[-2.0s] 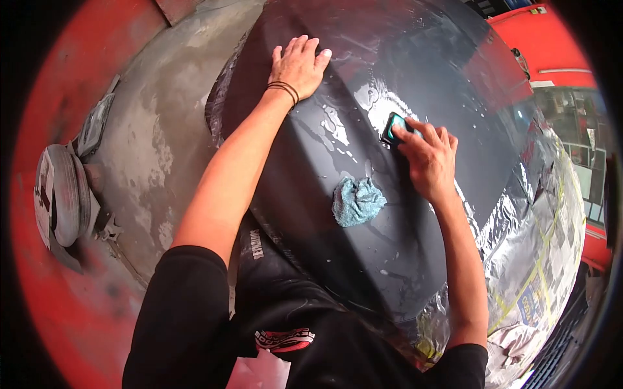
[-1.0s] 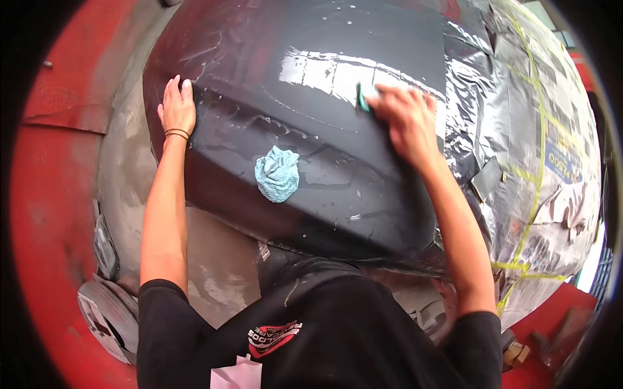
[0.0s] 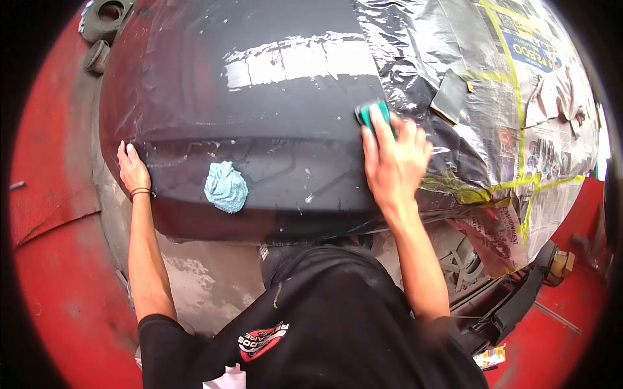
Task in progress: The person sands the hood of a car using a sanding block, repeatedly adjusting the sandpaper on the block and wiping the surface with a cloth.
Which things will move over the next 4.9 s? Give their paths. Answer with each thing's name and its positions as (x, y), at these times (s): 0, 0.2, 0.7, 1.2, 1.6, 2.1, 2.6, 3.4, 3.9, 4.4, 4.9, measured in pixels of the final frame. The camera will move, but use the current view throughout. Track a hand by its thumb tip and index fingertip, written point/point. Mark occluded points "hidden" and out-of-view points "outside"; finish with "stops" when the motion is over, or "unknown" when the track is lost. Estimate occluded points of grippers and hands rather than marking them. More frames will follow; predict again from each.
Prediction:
teal sanding block with sandpaper: (372, 114) (373, 100) (379, 120) (340, 128) (306, 81) (326, 85) (336, 113) (340, 135) (236, 217) (266, 230) (255, 240)
left hand: (128, 143)/(121, 141) (129, 143)/(121, 142) (129, 143)/(121, 141) (131, 143)/(121, 141) (130, 143)/(121, 141) (129, 143)/(121, 141) (129, 144)/(121, 141) (131, 158)/(151, 144) (208, 207)/(250, 192) (236, 227)/(272, 209) (220, 235)/(270, 212)
right hand: (368, 134)/(375, 110) (366, 116)/(375, 93) (383, 139)/(378, 117) (357, 144)/(337, 130) (325, 94)/(307, 81) (334, 106)/(333, 82) (343, 131)/(339, 114) (335, 169)/(345, 99) (247, 253)/(247, 233) (256, 257)/(280, 242) (250, 261)/(267, 244)

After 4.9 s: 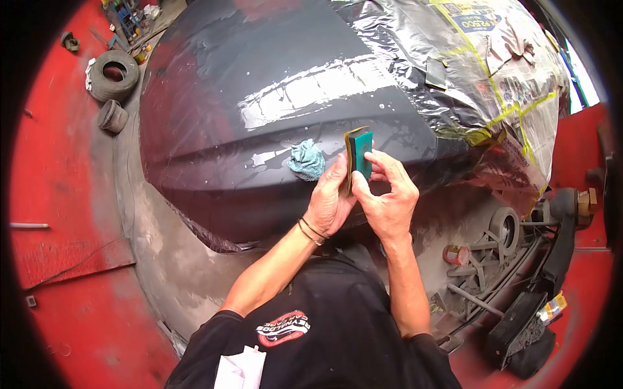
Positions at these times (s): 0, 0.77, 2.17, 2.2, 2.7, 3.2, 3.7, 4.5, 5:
teal sanding block with sandpaper: (360, 156) (262, 180) (208, 170) (207, 170) (209, 168) (227, 139) (248, 111) (312, 95) (377, 95)
pinkish white cloth: (239, 370) (239, 370) hidden hidden (273, 280) hidden hidden hidden hidden
left hand: (337, 153)/(363, 141) (245, 175)/(257, 161) (206, 161)/(207, 159) (206, 160)/(207, 159) (213, 153)/(210, 153) unknown
right hand: (357, 177)/(370, 153) (382, 248)/(379, 246) (88, 300)/(68, 288) (87, 310)/(65, 298) (372, 381)/(358, 385) unknown

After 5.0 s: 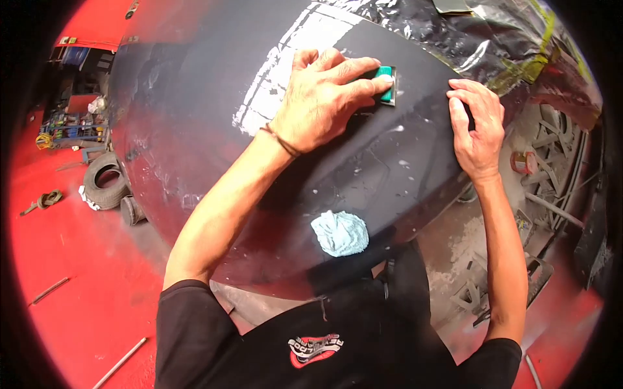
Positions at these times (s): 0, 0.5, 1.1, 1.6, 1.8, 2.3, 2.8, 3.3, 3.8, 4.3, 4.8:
teal sanding block with sandpaper: (385, 85) (392, 88) (347, 133) (290, 169) (185, 102) (148, 144) (136, 143) (147, 103) (182, 70) (206, 45) (219, 13)
left hand: (356, 108)/(377, 93) (372, 112)/(393, 95) (341, 151)/(352, 131) (290, 177)/(283, 159) (201, 117)/(194, 106) (157, 152)/(150, 144) (145, 148)/(139, 143) (149, 108)/(144, 100) (181, 77)/(178, 63) (206, 58)/(204, 43) (204, 7)/(198, 4)
right hand: (452, 102)/(452, 93) (451, 111)/(451, 101) outside (422, 152)/(414, 141) (429, 98)/(420, 82) (425, 108)/(416, 81) stops

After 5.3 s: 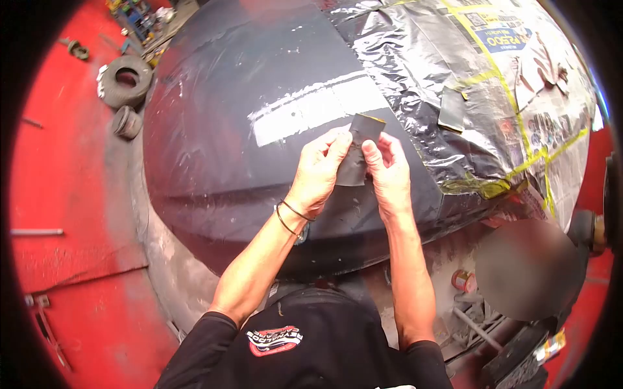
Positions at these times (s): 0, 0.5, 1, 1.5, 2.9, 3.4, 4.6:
teal sanding block with sandpaper: (358, 149) (363, 186) (351, 161) (349, 163) (382, 127) (386, 126) (330, 58)
left hand: (351, 138)/(360, 130) (325, 167)/(363, 155) (321, 155)/(338, 131) (324, 154)/(339, 133) (332, 136)/(332, 121) (179, 140)/(170, 132) (174, 146)/(168, 139)
right hand: (364, 145)/(374, 135) (384, 188)/(375, 184) (351, 186)/(364, 166) (354, 184)/(366, 164) (376, 135)/(387, 121) (380, 134)/(389, 117) (332, 61)/(335, 51)

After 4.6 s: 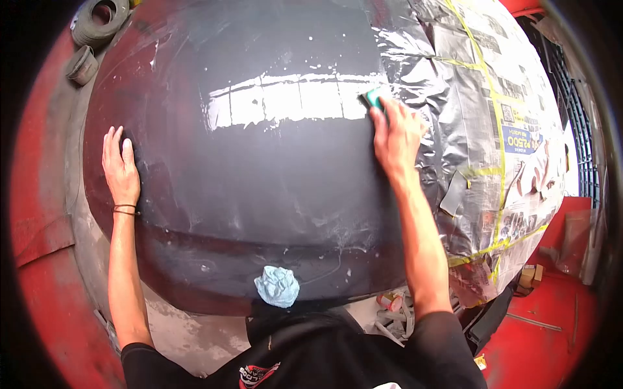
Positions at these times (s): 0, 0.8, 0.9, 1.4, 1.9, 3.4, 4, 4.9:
teal sanding block with sandpaper: (373, 100) (362, 91) (358, 72) (298, 36) (272, 31) (151, 138) (135, 148) (168, 233)
left hand: (127, 141)/(119, 126) (121, 152)/(113, 136) (120, 156)/(111, 141) (119, 156)/(111, 142) (119, 156)/(111, 143) (119, 156)/(109, 146) (143, 220)/(123, 207) (151, 236)/(136, 229)
right hand: (375, 106)/(383, 94) (364, 96)/(370, 82) (361, 82)/(364, 67) (302, 47)/(300, 36) (275, 44)/(272, 33) (159, 134)/(146, 131) (151, 153)/(140, 150) (190, 229)/(174, 233)

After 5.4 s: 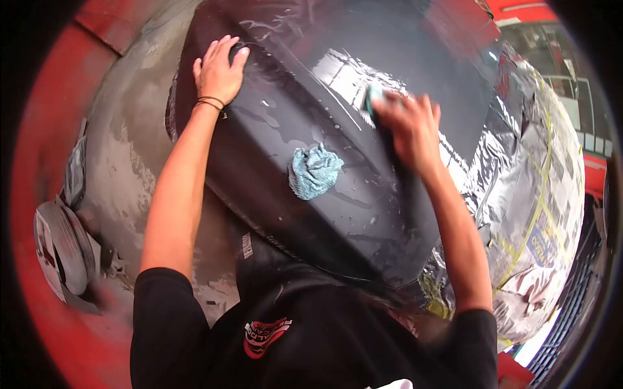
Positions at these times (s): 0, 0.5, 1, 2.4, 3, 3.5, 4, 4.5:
teal sanding block with sandpaper: (374, 100) (430, 122) (440, 161) (397, 67) (401, 19) (358, 6) outside outside
right hand: (390, 123)/(374, 107) (441, 148)/(430, 128) (449, 181)/(444, 164) (399, 80)/(397, 60) (403, 31)/(401, 19) (361, 19)/(358, 6) (334, 4)/outside (317, 0)/outside

